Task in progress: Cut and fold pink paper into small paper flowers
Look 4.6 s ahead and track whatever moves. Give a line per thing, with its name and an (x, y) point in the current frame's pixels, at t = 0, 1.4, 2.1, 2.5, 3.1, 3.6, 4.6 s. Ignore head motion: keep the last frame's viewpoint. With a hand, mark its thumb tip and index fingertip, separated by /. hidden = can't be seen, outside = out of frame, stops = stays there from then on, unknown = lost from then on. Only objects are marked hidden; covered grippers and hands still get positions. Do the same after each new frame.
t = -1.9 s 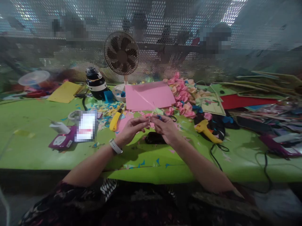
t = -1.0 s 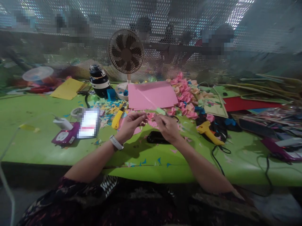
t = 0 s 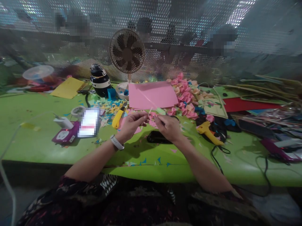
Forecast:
blue-handled needle tool: (157, 116) (158, 123) (157, 121) (156, 123) (158, 121) stops
thin pale paper strip: (150, 114) (150, 118) (147, 116) (146, 117) (146, 116) (144, 120) (146, 116)
right hand: (154, 118)/(156, 125) (152, 121)/(158, 130) (152, 120)/(147, 116) (149, 122)/(147, 117) (150, 122)/(147, 117) (149, 122)/(146, 117) (150, 121)/(147, 119)

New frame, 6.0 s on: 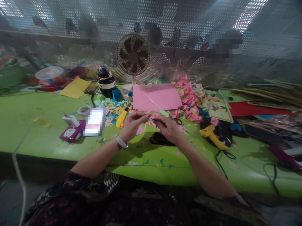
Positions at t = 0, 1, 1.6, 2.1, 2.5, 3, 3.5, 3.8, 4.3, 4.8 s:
blue-handled needle tool: (159, 122) (159, 122) (160, 122) (163, 117) (164, 120) (164, 120) (166, 119) (167, 119) (168, 112) (166, 118)
left hand: (150, 116)/(147, 117) (146, 112)/(143, 113) (143, 108)/(140, 110) (145, 120)/(144, 121) (143, 120)/(143, 122) (143, 119)/(144, 119) (146, 117)/(149, 118) (147, 118)/(149, 120) (149, 114)/(151, 115) (152, 118)/(154, 116)
right hand: (154, 122)/(151, 120) (153, 122)/(153, 124) (155, 121)/(155, 121) (159, 118)/(158, 117) (162, 120)/(163, 122) (163, 121)/(162, 123) (164, 120)/(163, 122) (165, 120)/(164, 120) (167, 114)/(166, 116) (157, 118)/(158, 121)

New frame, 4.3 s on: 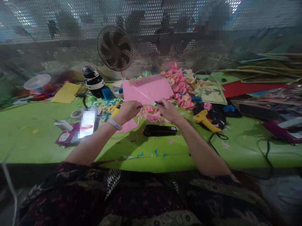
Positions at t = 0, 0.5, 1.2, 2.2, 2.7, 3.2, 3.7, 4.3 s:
blue-handled needle tool: (158, 103) (154, 110) (156, 112) (160, 107) (155, 107) (159, 108) (154, 112) (155, 113)
thin pale paper strip: (148, 106) (144, 109) (145, 113) (145, 109) (146, 106) (145, 108) (143, 105) (145, 107)
left hand: (140, 108)/(143, 108) (141, 112)/(144, 109) (144, 115)/(143, 116) (144, 112)/(143, 113) (142, 110)/(143, 110) (144, 110)/(144, 111) (142, 109)/(143, 107) (143, 112)/(144, 109)
right hand: (157, 105)/(156, 107) (144, 110)/(148, 113) (149, 114)/(150, 115) (152, 107)/(152, 105) (147, 109)/(146, 109) (153, 108)/(152, 104) (146, 111)/(146, 111) (147, 113)/(146, 114)

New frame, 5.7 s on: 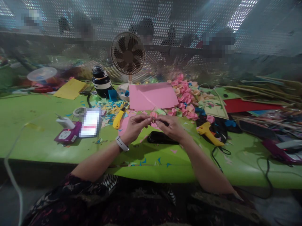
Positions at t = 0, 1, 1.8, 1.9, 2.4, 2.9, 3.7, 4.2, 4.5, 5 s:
blue-handled needle tool: (163, 122) (161, 119) (159, 121) (160, 121) (159, 121) (158, 120) (157, 118) (157, 117) (161, 112) (162, 118)
thin pale paper strip: (153, 115) (151, 112) (149, 116) (150, 116) (147, 119) (147, 119) (146, 119) (144, 121) (144, 120) (152, 119)
left hand: (152, 119)/(151, 119) (150, 116)/(149, 115) (150, 116)/(148, 118) (150, 116)/(149, 116) (150, 116)/(148, 117) (149, 115)/(147, 117) (149, 115)/(146, 116) (145, 111)/(144, 111) (145, 110)/(144, 111) (150, 118)/(149, 120)
right hand: (155, 122)/(152, 123) (154, 118)/(150, 116) (153, 120)/(149, 119) (153, 120)/(149, 120) (152, 120)/(150, 120) (151, 120)/(149, 118) (153, 117)/(153, 124) (154, 117)/(156, 124) (159, 112)/(160, 119) (154, 121)/(154, 124)

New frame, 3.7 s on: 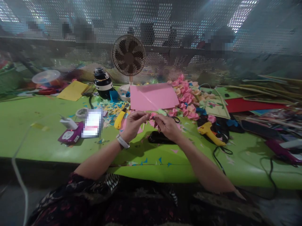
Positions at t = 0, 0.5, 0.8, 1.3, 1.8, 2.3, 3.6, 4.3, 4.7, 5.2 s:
blue-handled needle tool: (158, 118) (157, 117) (162, 112) (163, 118) (165, 115) (166, 113) (168, 112) (171, 113) (171, 110) (173, 109)
thin pale paper strip: (147, 119) (145, 121) (145, 120) (153, 118) (154, 117) (155, 117) (148, 117) (145, 121) (151, 119) (153, 120)
left hand: (150, 116)/(147, 116) (145, 111)/(145, 111) (145, 110)/(145, 111) (151, 118)/(150, 120) (152, 119)/(153, 116) (154, 121)/(155, 120) (153, 117)/(152, 117) (146, 113)/(146, 114) (152, 119)/(151, 119) (154, 122)/(153, 121)
right hand: (154, 117)/(154, 124) (155, 117)/(156, 124) (160, 112)/(160, 119) (154, 121)/(155, 124) (156, 116)/(157, 118) (158, 114)/(158, 116) (165, 110)/(164, 117) (165, 110)/(165, 117) (165, 110)/(165, 107) (167, 108)/(168, 114)

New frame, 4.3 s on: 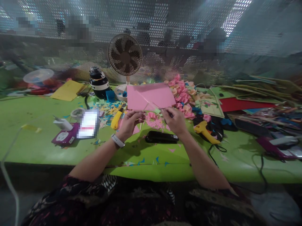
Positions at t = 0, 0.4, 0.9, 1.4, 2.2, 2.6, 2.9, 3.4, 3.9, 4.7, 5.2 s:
blue-handled needle tool: (167, 112) (167, 109) (169, 108) (174, 112) (160, 118) (166, 112) (167, 113) (157, 122) (158, 121) (155, 122) (161, 118)
thin pale paper strip: (142, 121) (147, 118) (150, 120) (148, 118) (149, 115) (153, 115) (152, 114) (151, 121) stops
left hand: (143, 113)/(142, 113) (149, 119)/(148, 119) (151, 122)/(150, 121) (149, 118)/(148, 118) (149, 116)/(150, 115) (151, 120)/(153, 118) (150, 120)/(151, 115) (151, 118)/(152, 123) (151, 123)/(151, 123) stops
right hand: (161, 110)/(162, 116) (161, 109)/(162, 107) (163, 108)/(164, 114) (175, 102)/(167, 111) (153, 117)/(154, 120) (158, 112)/(159, 114) (160, 112)/(158, 113) (155, 121)/(150, 116) (157, 119)/(151, 115) (155, 121)/(149, 116) (160, 116)/(154, 110)

